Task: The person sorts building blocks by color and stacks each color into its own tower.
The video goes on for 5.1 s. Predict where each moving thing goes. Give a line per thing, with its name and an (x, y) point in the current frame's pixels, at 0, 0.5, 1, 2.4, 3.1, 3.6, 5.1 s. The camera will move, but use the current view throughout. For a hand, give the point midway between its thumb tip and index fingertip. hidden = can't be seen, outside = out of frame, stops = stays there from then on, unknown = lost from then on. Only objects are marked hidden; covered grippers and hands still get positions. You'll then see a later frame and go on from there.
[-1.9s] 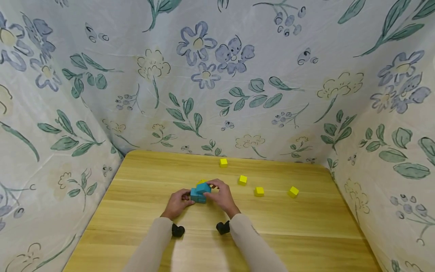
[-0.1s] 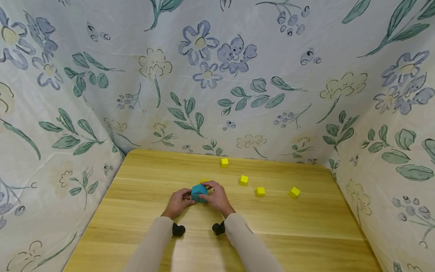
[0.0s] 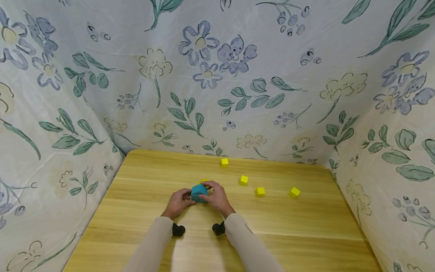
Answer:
yellow cube: (260, 192) (260, 192) (260, 192) (260, 192) (260, 192) (257, 194) (215, 214)
left hand: (197, 198) (195, 197) (192, 215) (261, 193) (261, 194) (259, 196) (218, 216)
right hand: (203, 190) (208, 188) (230, 194) (268, 193) (265, 194) (262, 197) (220, 216)

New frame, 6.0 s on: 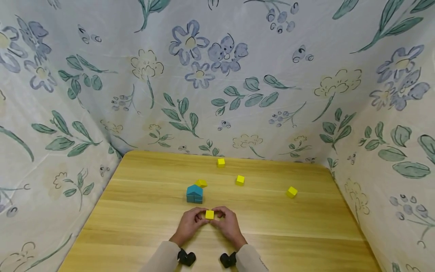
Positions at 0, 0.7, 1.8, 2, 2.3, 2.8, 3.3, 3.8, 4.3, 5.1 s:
yellow cube: (240, 181) (240, 181) (240, 181) (240, 181) (240, 180) (240, 180) (239, 182) (237, 189) (229, 202) (221, 214)
right hand: (214, 217) (228, 211) (247, 183) (246, 182) (245, 182) (244, 182) (245, 184) (241, 192) (234, 205) (225, 217)

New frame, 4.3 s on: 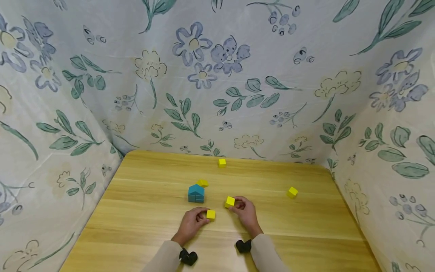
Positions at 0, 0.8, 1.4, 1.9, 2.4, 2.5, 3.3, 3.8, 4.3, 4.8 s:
yellow cube: (230, 202) (222, 214) stops
right hand: (235, 205) (227, 216) (224, 218) (223, 218) (223, 218) (223, 218) (265, 212) (297, 207) (298, 198) (297, 194)

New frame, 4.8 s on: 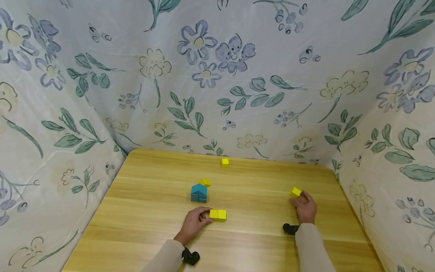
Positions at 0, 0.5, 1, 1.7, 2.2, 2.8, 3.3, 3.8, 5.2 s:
yellow cube: (296, 193) (294, 192) (293, 193) (281, 196) (261, 201) (238, 208) (225, 210) (217, 211) (214, 211)
right hand: (301, 195) (299, 195) (298, 196) (286, 198) (265, 203) (242, 211) (228, 211) (221, 213) (217, 213)

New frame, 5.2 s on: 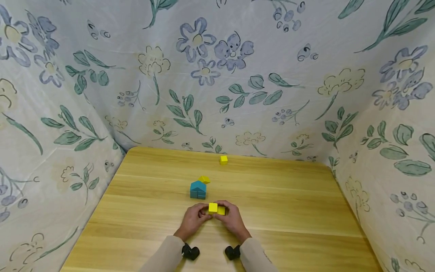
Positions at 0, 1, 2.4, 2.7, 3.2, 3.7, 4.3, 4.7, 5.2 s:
yellow cube: (224, 159) (224, 159) (224, 159) (223, 160) (223, 162) (224, 166) (228, 177) (228, 184) (227, 198)
right hand: (216, 210) (236, 205) (230, 162) (228, 161) (228, 164) (229, 166) (232, 177) (232, 186) (231, 200)

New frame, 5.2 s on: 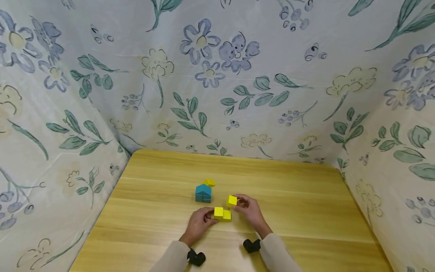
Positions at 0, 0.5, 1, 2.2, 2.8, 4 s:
yellow cube: (232, 201) (229, 210) stops
right hand: (236, 203) (233, 211) (232, 213) (230, 213) (243, 203) (210, 181)

